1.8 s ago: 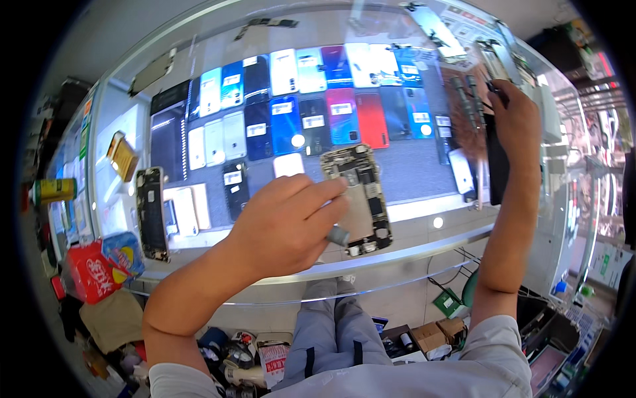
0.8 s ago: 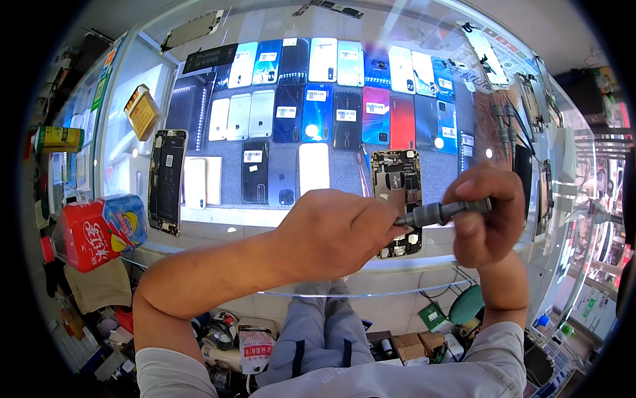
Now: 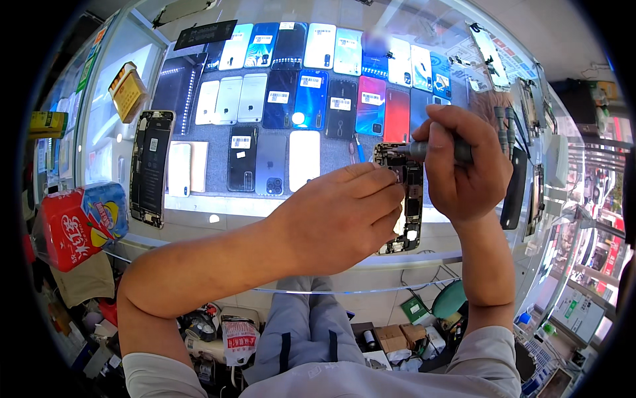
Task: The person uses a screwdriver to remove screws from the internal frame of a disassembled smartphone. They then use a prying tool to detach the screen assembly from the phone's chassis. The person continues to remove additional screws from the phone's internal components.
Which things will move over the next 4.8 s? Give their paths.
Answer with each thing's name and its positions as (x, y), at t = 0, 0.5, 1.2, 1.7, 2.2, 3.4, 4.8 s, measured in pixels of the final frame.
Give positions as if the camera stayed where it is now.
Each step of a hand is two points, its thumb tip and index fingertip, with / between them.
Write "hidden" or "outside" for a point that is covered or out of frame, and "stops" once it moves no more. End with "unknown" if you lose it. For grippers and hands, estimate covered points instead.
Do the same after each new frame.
thick gray precision screwdriver: (433, 151) (429, 153) (431, 142) (446, 144) (458, 144) (436, 137) (428, 143)
left hand: (377, 233)/(392, 213) (376, 231)/(389, 214) (377, 226)/(387, 213) (378, 206)/(389, 189) (358, 149)/(363, 140) (373, 194)/(383, 182) (378, 192)/(372, 189)
right hand: (433, 126)/(430, 109) (414, 125)/(417, 106) (417, 135)/(412, 109) (441, 124)/(443, 110) (460, 125)/(463, 111) (429, 119)/(429, 106) (411, 140)/(411, 119)

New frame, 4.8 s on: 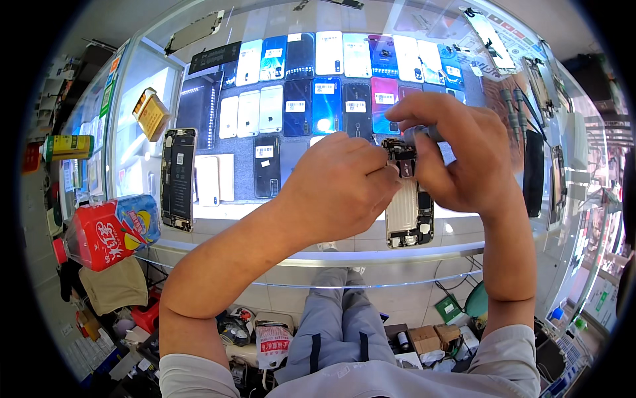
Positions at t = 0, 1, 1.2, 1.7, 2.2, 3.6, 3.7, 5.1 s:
thick gray precision screwdriver: (425, 133) (460, 102) (462, 101) (460, 104) (367, 137) (404, 230) (401, 218) (393, 248)
slim dark screwdriver: hidden hidden hidden hidden hidden (492, 126) (481, 133) (458, 133)
left hand: (389, 187)/(382, 184) (365, 120)/(368, 115) (367, 112)/(370, 105) (362, 106)/(379, 92) (363, 141)/(338, 56) (391, 207)/(401, 193) (392, 198)/(400, 182) (386, 229)/(405, 202)
right hand: (410, 132)/(404, 112) (465, 83)/(459, 65) (466, 79)/(460, 62) (456, 82)/(453, 65) (374, 155)/(375, 116) (524, 101)/(529, 84) (511, 104)/(519, 86) (429, 129)/(455, 102)

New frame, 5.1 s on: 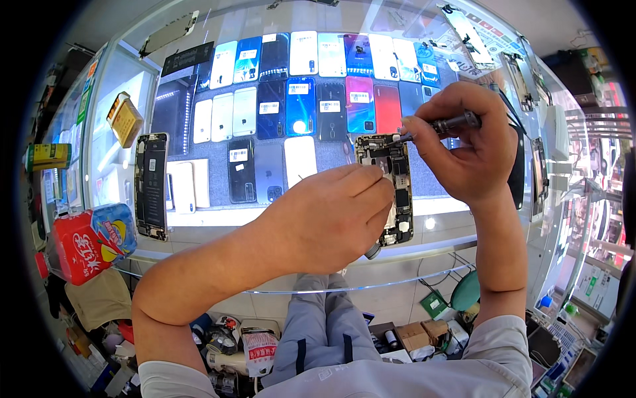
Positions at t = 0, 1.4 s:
slim dark screwdriver: (435, 127) (406, 140)
right hand: (405, 124)/(432, 96) (418, 140)/(413, 113)

